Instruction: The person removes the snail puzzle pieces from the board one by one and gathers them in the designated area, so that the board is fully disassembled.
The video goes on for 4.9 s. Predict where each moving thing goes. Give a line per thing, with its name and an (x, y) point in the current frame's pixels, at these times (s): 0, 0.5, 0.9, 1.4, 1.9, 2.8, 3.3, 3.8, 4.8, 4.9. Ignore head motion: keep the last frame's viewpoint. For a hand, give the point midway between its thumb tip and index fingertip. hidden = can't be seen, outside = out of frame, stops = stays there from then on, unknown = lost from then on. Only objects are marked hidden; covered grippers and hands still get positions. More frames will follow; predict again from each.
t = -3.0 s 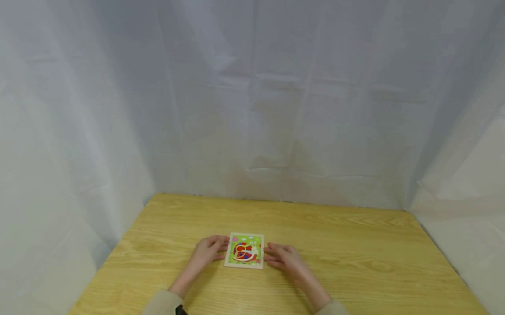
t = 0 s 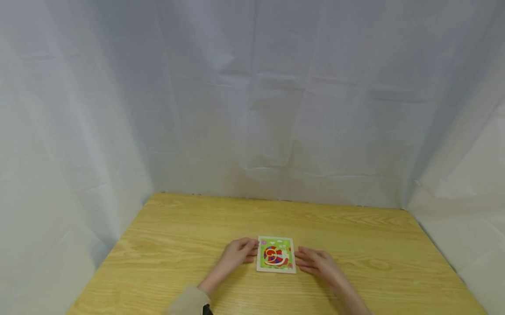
wooden snail puzzle board: (276, 255) (281, 256) (282, 257) (283, 259) (282, 263) stops
green corner puzzle piece: (286, 245) (290, 246) (291, 247) (291, 250) stops
green and red puzzle piece: (275, 244) (280, 246) (281, 247) stops
left hand: (250, 239) (254, 241) (256, 242) (257, 244) (256, 247) (271, 256) (280, 268) stops
right hand: (294, 246) (298, 247) (300, 248) (300, 251) (301, 254) (301, 240) (294, 238) (290, 239) (290, 246) (290, 246)

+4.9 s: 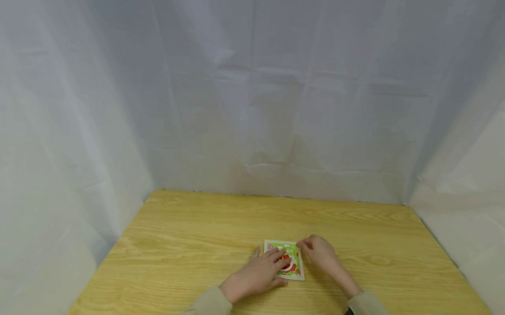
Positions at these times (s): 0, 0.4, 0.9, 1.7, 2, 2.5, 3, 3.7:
green corner puzzle piece: (294, 249) (294, 249) (294, 248) (293, 247) (293, 246) (296, 240) (307, 240) (327, 243)
right hand: (291, 242) (290, 243) (290, 242) (290, 238) (287, 240) (291, 234) (302, 234) (322, 235)

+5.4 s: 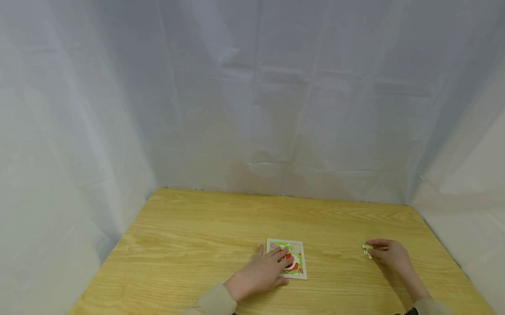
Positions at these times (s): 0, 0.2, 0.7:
right hand: (357, 243) (358, 243) (353, 231)

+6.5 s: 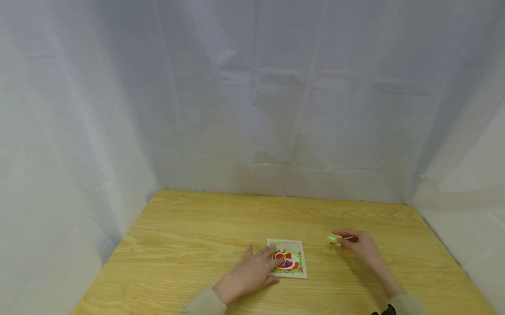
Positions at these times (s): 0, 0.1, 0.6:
green and red puzzle piece: (335, 240) (339, 239) (347, 245)
right hand: (326, 233) (330, 233) (337, 240)

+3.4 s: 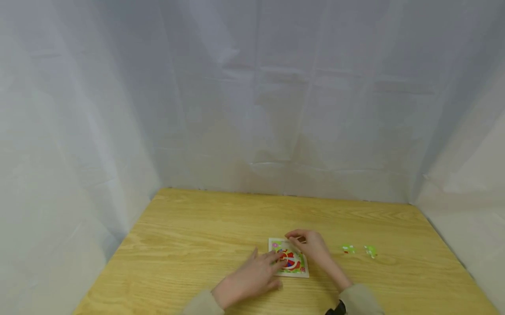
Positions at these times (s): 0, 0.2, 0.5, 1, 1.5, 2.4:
right hand: (280, 235) (277, 238) (275, 239) (273, 241) (271, 242) (270, 245)

